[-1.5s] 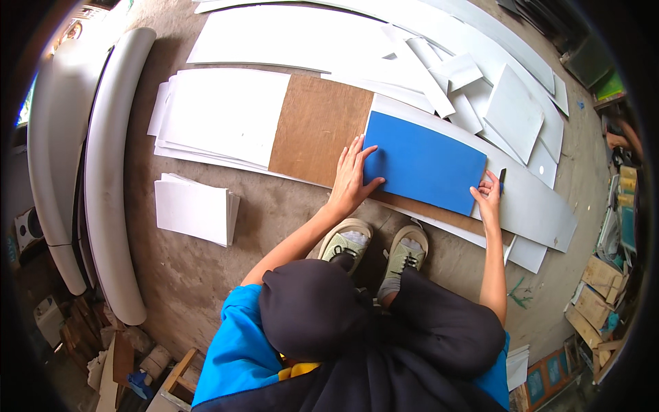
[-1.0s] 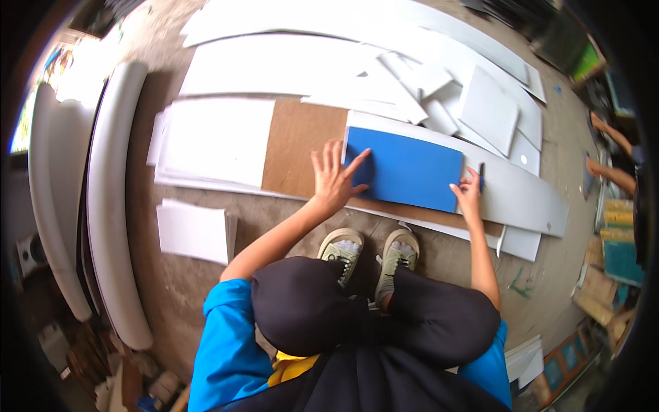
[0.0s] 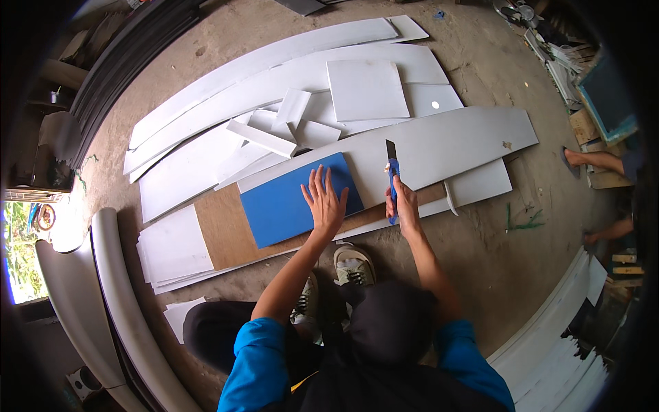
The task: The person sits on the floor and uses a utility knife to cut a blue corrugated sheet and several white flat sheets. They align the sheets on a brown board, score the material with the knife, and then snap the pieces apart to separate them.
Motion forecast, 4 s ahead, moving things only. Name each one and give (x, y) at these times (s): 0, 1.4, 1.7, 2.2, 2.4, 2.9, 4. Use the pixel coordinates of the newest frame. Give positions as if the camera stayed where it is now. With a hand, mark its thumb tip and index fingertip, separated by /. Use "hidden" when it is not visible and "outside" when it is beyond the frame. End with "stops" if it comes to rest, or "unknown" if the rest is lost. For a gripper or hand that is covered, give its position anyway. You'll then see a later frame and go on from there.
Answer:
blue utility knife: (393, 180) (353, 167) (362, 193) (375, 190) (356, 167) (349, 165) (351, 162)
left hand: (346, 190)/(328, 170) (344, 185)/(338, 162) (343, 185)/(339, 163) (343, 185)/(338, 162) stops
right hand: (397, 177)/(388, 193) (352, 170)/(359, 169) (363, 201)/(370, 200) (373, 199)/(380, 194) (355, 174)/(363, 172) (349, 173)/(355, 171) (351, 169)/(357, 167)

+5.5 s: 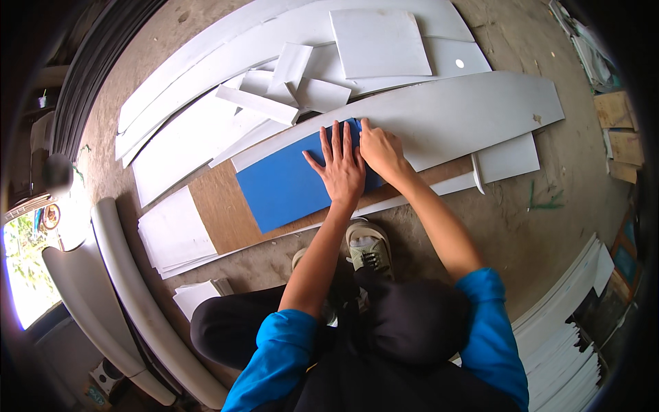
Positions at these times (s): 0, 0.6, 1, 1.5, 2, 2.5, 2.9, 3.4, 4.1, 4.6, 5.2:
blue rectangular sheet: (303, 176) (302, 177) (311, 171) (302, 158) (301, 156) (302, 154) (304, 156) (297, 161) (302, 166) stops
blue utility knife: (360, 127) (389, 156) (407, 177) (382, 152) (381, 151) (386, 153) (390, 148) (371, 133) (382, 134) (365, 123) (373, 130)
left hand: (356, 151)/(346, 125) (356, 147)/(346, 124) (296, 172)/(263, 168) (261, 173)/(232, 183) (261, 170)/(230, 180) (259, 173)/(230, 179) (289, 147)/(260, 135) (337, 108)/(331, 108) stops
right hand: (365, 139)/(368, 123) (396, 207)/(396, 197) (390, 175)/(403, 174) (368, 161)/(377, 148) (366, 159)/(377, 145) (369, 158)/(381, 147) (380, 148)/(388, 144) (368, 138)/(377, 138) (377, 132)/(384, 133) (363, 129)/(370, 131) (368, 127)/(376, 125)

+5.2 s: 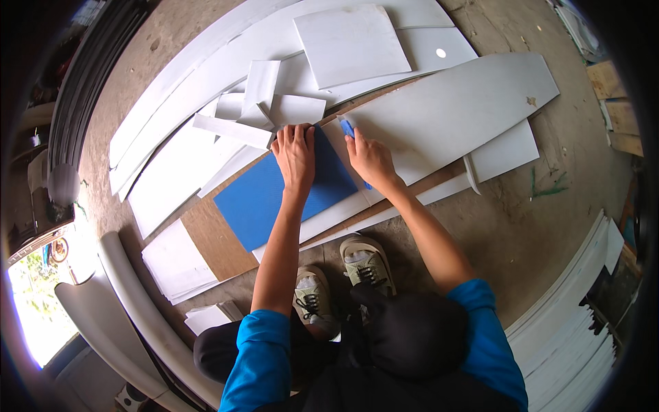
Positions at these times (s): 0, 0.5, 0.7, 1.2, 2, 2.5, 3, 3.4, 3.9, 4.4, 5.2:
blue utility knife: (353, 141) (353, 139) (348, 135) (343, 137) (343, 150) (334, 135) (346, 159) (357, 140) (345, 136) (330, 133) (384, 177)
left hand: (312, 129)/(307, 128) (313, 129)/(309, 126) (313, 129)/(308, 127) (314, 128)/(308, 127) (314, 127)/(308, 127) (313, 126)/(308, 128) (313, 126)/(306, 129) (312, 126)/(307, 128) (305, 127)/(305, 126) (306, 127)/(306, 126) (293, 135)/(289, 135)
right hand: (347, 139)/(355, 135) (348, 139)/(356, 137) (346, 139)/(354, 138) (342, 143)/(350, 137) (346, 157)/(351, 154) (341, 146)/(343, 144) (352, 167)/(358, 165) (353, 140)/(361, 142) (343, 140)/(352, 141) (330, 141)/(340, 142) (379, 176)/(385, 175)

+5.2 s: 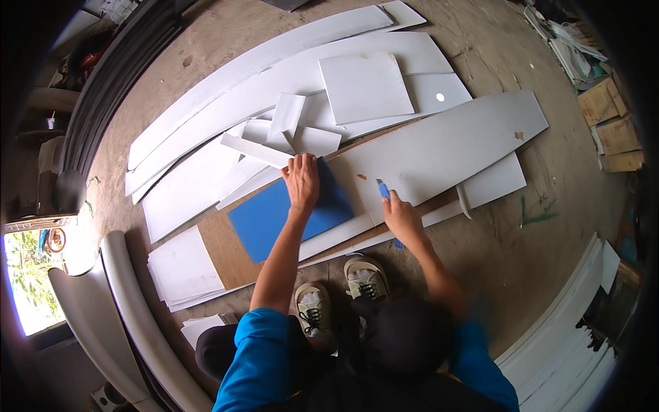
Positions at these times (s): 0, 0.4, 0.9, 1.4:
blue rectangular sheet: (287, 210) (235, 246) stops
blue utility knife: (388, 202) (381, 198) (378, 163) (355, 165)
left hand: (314, 160)/(310, 160) (247, 194)/(240, 186) (339, 161)/(331, 156) (343, 159)/(334, 155)
right hand: (384, 200)/(390, 200) (377, 190)/(379, 194) (377, 166)/(382, 165) (355, 171)/(362, 163)

